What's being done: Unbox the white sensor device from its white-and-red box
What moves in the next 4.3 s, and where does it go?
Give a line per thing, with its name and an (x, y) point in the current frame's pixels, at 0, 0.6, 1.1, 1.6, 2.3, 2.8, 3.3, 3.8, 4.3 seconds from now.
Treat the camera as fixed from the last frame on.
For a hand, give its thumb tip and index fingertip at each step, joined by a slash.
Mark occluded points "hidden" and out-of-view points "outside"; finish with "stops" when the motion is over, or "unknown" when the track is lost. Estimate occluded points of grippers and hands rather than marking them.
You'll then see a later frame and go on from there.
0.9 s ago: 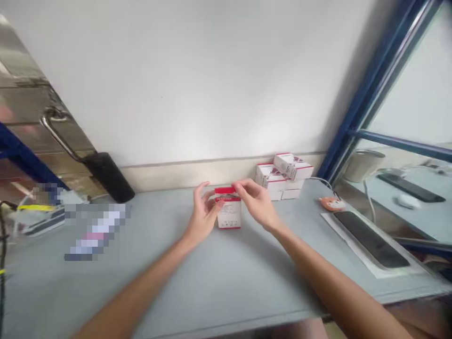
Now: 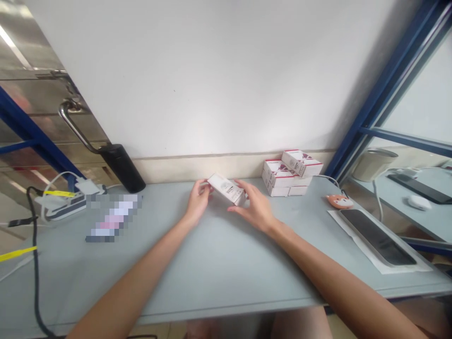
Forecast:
white-and-red box: (226, 189) (207, 188) (202, 181) (206, 183) stops
white-and-red box: (302, 163) (302, 163) (302, 163) (296, 162) (228, 195) (241, 202) (241, 206) (234, 201) (235, 201)
white mounting bracket: hidden hidden hidden hidden hidden hidden (241, 210) (235, 197) (253, 185)
left hand: (211, 185)/(211, 183) (200, 190)/(204, 183) (198, 188)/(204, 183) (216, 195)/(224, 195) (236, 196)/(224, 179) (248, 216)/(238, 187) (248, 220)/(243, 209) (236, 209)/(231, 195) (242, 211)/(236, 201)
right hand: (228, 210)/(232, 183) (209, 205)/(203, 197) (209, 198)/(201, 185) (294, 168)/(305, 156) (244, 202)/(241, 184) (263, 185)/(258, 200) (257, 196)/(250, 189) (259, 197)/(247, 193) (257, 190)/(258, 188)

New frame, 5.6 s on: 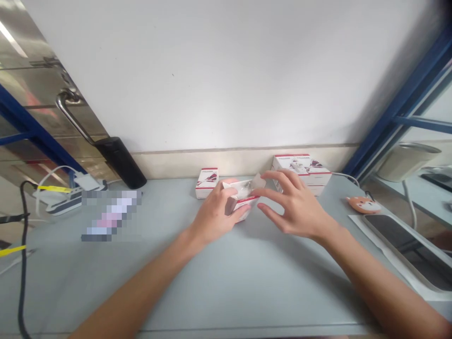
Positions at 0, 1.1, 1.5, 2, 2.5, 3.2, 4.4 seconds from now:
white-and-red box: (242, 198) (247, 200) (246, 201) (246, 199) (251, 203) (251, 215) (263, 200)
small packet of screws: hidden hidden (275, 179) (267, 205) stops
left hand: (246, 207)/(239, 195) (251, 211)/(245, 205) (248, 210)/(245, 204) (244, 208)/(240, 200) (249, 214)/(241, 209) (247, 213)/(239, 198) (258, 216)/(251, 183)
right hand: (261, 207)/(252, 196) (262, 206)/(264, 202) (277, 180)/(281, 182) (268, 188)/(264, 191) (303, 164)/(301, 155) (303, 165)/(298, 158) (280, 176)/(279, 183)

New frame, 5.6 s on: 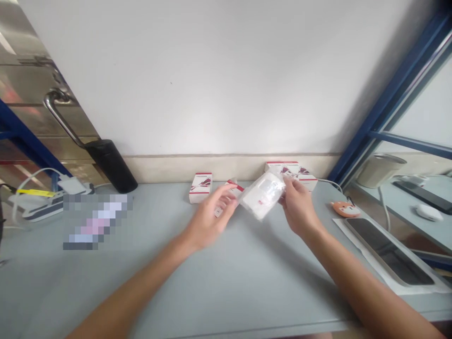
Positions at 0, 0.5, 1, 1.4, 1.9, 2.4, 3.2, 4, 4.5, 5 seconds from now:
white sensor device: (262, 196) (254, 207) (256, 227) (234, 214) (237, 220) (248, 232) (240, 233) (239, 224) (235, 219) (231, 215)
clear plastic bag: (263, 194) (257, 196) (297, 164) (260, 190) stops
left hand: (237, 202)/(239, 189) (241, 206)/(254, 216) (254, 233)/(260, 214) (228, 195)/(246, 200) (231, 208)/(244, 205) (241, 223)/(252, 221) (236, 222)/(252, 222) (231, 210)/(250, 210) (229, 207)/(249, 196) (226, 206)/(244, 197)
right hand: (282, 173)/(277, 184) (277, 177)/(285, 172) (320, 163)/(332, 161) (261, 195)/(252, 193) (253, 192)/(259, 207) (301, 165)/(301, 173) (314, 160)/(317, 164) (291, 179)/(289, 173) (281, 178)/(285, 161) (261, 192)/(252, 186)

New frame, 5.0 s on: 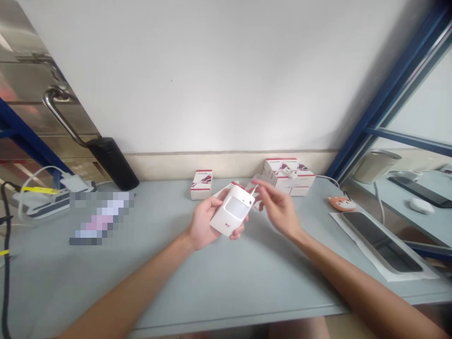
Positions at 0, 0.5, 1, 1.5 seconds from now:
white sensor device: (232, 210) (237, 220) (237, 215) (235, 215)
clear plastic bag: (256, 183) (256, 183) (256, 183) (279, 175)
left hand: (227, 201)/(244, 192) (239, 208)/(248, 206) (233, 205)/(248, 201) (229, 204)/(248, 203)
right hand: (261, 188)/(252, 182) (256, 195)/(255, 198) (256, 193)/(253, 196) (299, 165)/(305, 174)

